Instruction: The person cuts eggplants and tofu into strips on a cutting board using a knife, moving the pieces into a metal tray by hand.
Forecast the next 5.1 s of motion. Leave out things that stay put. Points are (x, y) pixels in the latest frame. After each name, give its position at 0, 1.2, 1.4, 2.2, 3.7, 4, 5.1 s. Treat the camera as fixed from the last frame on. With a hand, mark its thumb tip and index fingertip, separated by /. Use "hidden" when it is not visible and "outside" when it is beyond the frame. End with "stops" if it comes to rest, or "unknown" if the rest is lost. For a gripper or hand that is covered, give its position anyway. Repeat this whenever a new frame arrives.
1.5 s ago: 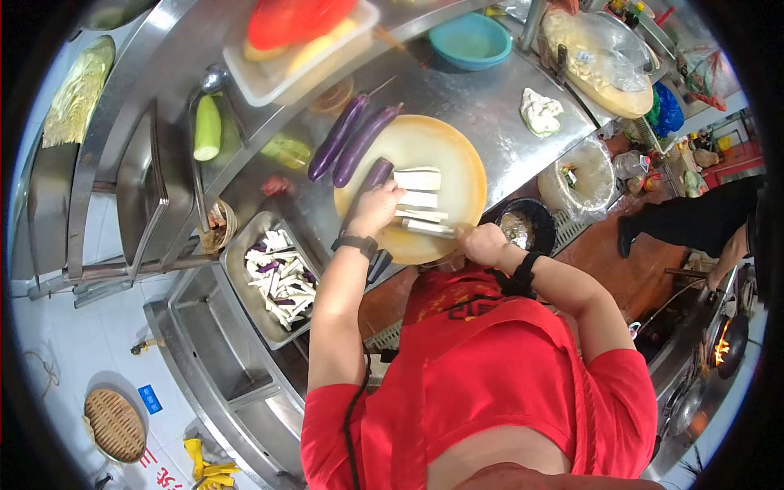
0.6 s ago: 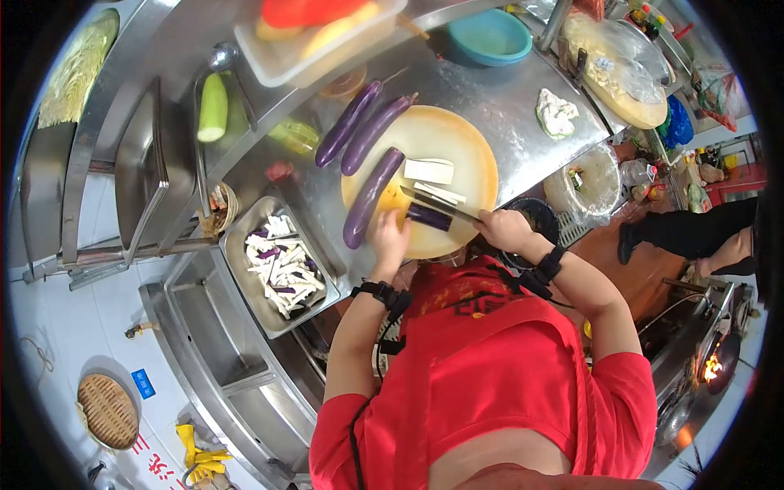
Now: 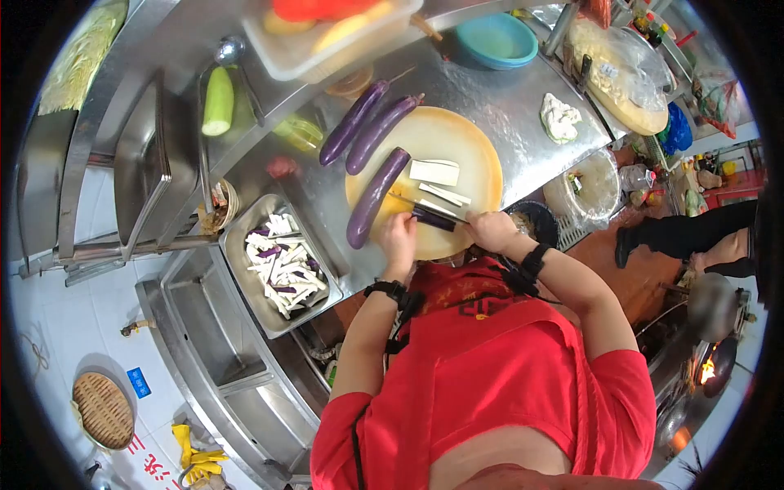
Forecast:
steel cleaver: (431, 211) (439, 218) (439, 232) (453, 196) (428, 211) (433, 215) (436, 210)
wide eggplant slice: (435, 171) (435, 171) (436, 172) (422, 213) (425, 221) stops
left hand: (412, 219)/(407, 217) (386, 181)/(383, 177) (420, 169)/(427, 158) (419, 221)/(424, 201) (410, 220)/(401, 214) (410, 219)/(401, 213) (405, 223)/(394, 217)
right hand: (466, 228)/(475, 223) (472, 236)/(481, 230) (471, 246)/(479, 243) (482, 219)/(489, 215) (457, 233)/(467, 228) (465, 236)/(475, 231) (469, 235)/(480, 231)

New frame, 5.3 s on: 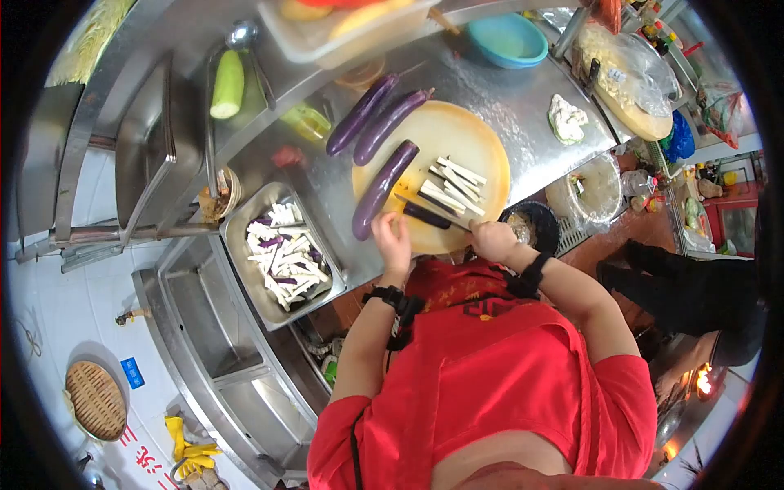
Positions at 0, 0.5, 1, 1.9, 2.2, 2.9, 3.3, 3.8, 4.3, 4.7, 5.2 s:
steel cleaver: (436, 214) (436, 206) (451, 200) (477, 210) (469, 224) (483, 188) (516, 183) (501, 183) (470, 188) (474, 195) (445, 198)
bunch of eggplant strips: (453, 187) (453, 187) (453, 187) (460, 184) (458, 185) (460, 185) (460, 191) (454, 188) (449, 196) (446, 202) (443, 187)
left hand: (405, 223)/(395, 217) (403, 222)/(395, 217) (407, 215)/(402, 204) (454, 196)/(456, 186) (437, 177)/(436, 172) (470, 209)/(481, 195) (435, 214)/(474, 183) (455, 213)/(446, 173) (444, 196)/(426, 183) (445, 234)/(428, 192) (441, 221)/(426, 193)
right hand: (467, 238)/(477, 235) (470, 231)/(479, 226) (484, 228)/(493, 220) (506, 236)/(509, 222) (512, 251)/(513, 231) (512, 226)/(506, 223) (536, 223)/(533, 221) (517, 222)/(520, 214) (493, 225)/(496, 217) (503, 235)/(506, 224) (469, 231)/(473, 223)

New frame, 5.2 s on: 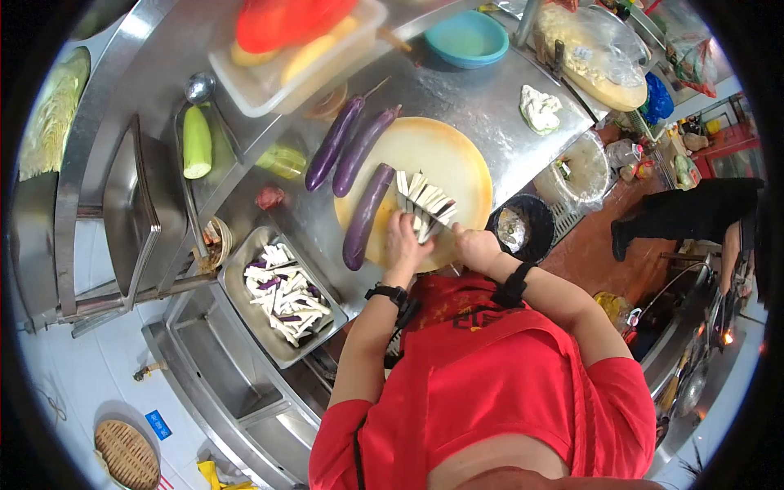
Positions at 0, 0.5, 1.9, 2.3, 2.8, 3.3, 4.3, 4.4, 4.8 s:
steel cleaver: (429, 214) (437, 221) (335, 277) (305, 280) (435, 224) (439, 214) (428, 204) (438, 211) (432, 225)
purple eggplant with trimmed end: (366, 216) (366, 216) (366, 216) (366, 216) (369, 204) (404, 195) (415, 234) stops
bunch of eggplant strips: (425, 203) (429, 207) (277, 261) (257, 288) hidden hidden hidden hidden hidden
left hand: (429, 238)/(410, 214) (424, 231)/(404, 206) (302, 256)/(269, 258) (290, 282)/(269, 274) (368, 239)/(340, 224) (399, 229)/(378, 214) (414, 247)/(423, 226) (410, 246)/(414, 228) (408, 242)/(406, 235)
right hand: (459, 243)/(461, 234) (473, 255)/(476, 246) (352, 287)/(356, 279) (337, 294)/(342, 289) (475, 247)/(479, 237) (475, 236)/(484, 233) (468, 218)/(474, 212) (475, 227)/(482, 221) (475, 237)/(482, 229)

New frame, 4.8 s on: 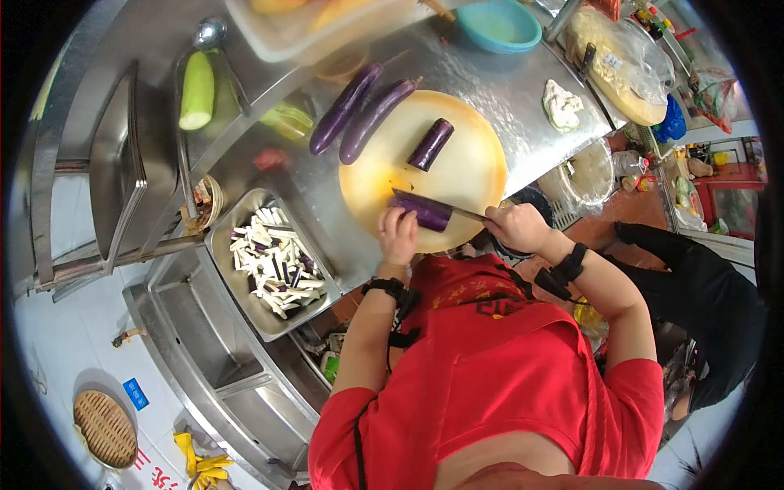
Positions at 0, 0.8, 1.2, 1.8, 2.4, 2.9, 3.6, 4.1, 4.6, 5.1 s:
steel cleaver: (443, 206) (448, 202) (435, 209) (447, 217) (436, 193) (438, 193) (432, 199) (429, 207) (431, 204) (420, 207)
purple eggplant with trimmed end: (421, 212) (419, 214) (418, 215) (417, 214) (396, 202) (417, 201) (417, 203) (420, 208) (417, 211) (416, 214)
left hand: (414, 220)/(414, 212) (414, 220)/(411, 213) (414, 220)/(406, 215) (410, 217)/(402, 213) (413, 213)/(391, 197) (408, 203)/(402, 196) (409, 204)/(403, 198) (412, 209)/(400, 200) (415, 228)/(410, 218) (410, 222)/(407, 218)
right hand: (487, 224)/(495, 217) (488, 226)/(493, 217) (479, 231)/(487, 222) (485, 234)/(492, 226) (474, 222)/(481, 219) (480, 225)/(486, 220) (474, 231)/(483, 224) (459, 233)/(462, 224) (468, 232)/(473, 226) (455, 234)/(461, 226)

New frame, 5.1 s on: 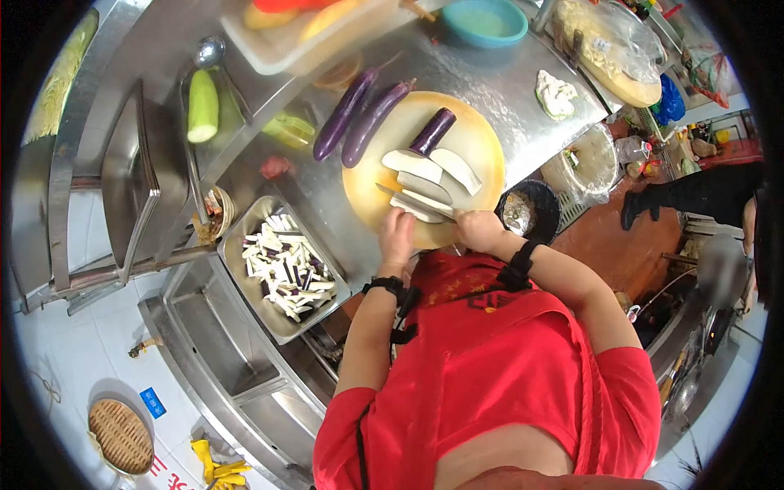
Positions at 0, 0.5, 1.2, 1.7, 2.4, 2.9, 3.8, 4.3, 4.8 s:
steel cleaver: (423, 203) (417, 205) (434, 217) (431, 225) (440, 196) (442, 192) (444, 192) (438, 203) (431, 196)
eggplant slice with dark skin: (425, 187) (425, 187) (425, 187) (433, 195) (411, 194) (422, 218) (422, 204) stops
left hand: (413, 219)/(410, 215) (413, 220)/(411, 216) (375, 184)/(371, 179) (425, 194)/(429, 185) (397, 197)/(396, 190) (419, 229)/(423, 218) (425, 221)/(424, 213) (411, 208)/(404, 206) (405, 211)/(400, 211)
right hand: (458, 227)/(464, 220) (455, 225)/(462, 219) (476, 240)/(477, 231) (465, 237)/(466, 230) (473, 215)/(474, 211) (474, 212)/(473, 206) (482, 218)/(490, 212) (476, 227)/(484, 218) (468, 220)/(474, 212)

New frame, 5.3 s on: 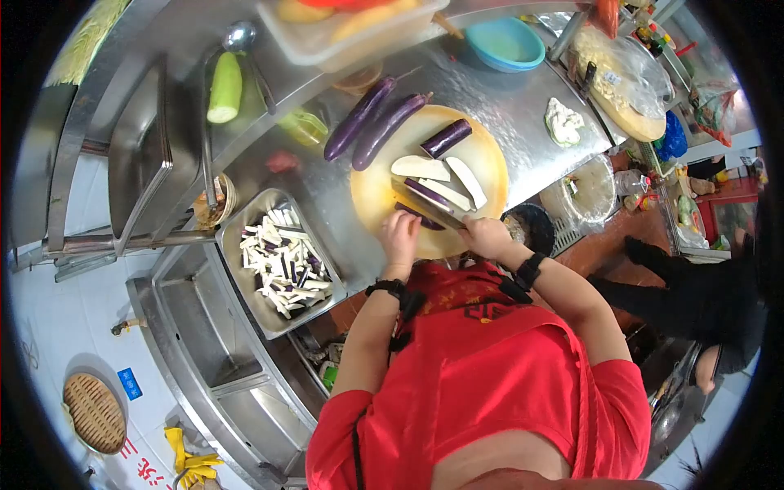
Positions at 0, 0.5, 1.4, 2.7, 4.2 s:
steel cleaver: (431, 208) (427, 211) (444, 243) (422, 208) (446, 227)
white oval eggplant slice: (420, 168) (420, 168) (413, 165) (422, 216) hidden
left hand: (419, 220)/(412, 219) (418, 221)/(414, 217) (398, 171)/(395, 160) (417, 228)/(414, 225) (474, 197)/(480, 188)
right hand: (460, 233)/(468, 227) (456, 236)/(463, 230) (476, 257)/(477, 248) (456, 232)/(463, 224) (461, 251)/(462, 245)

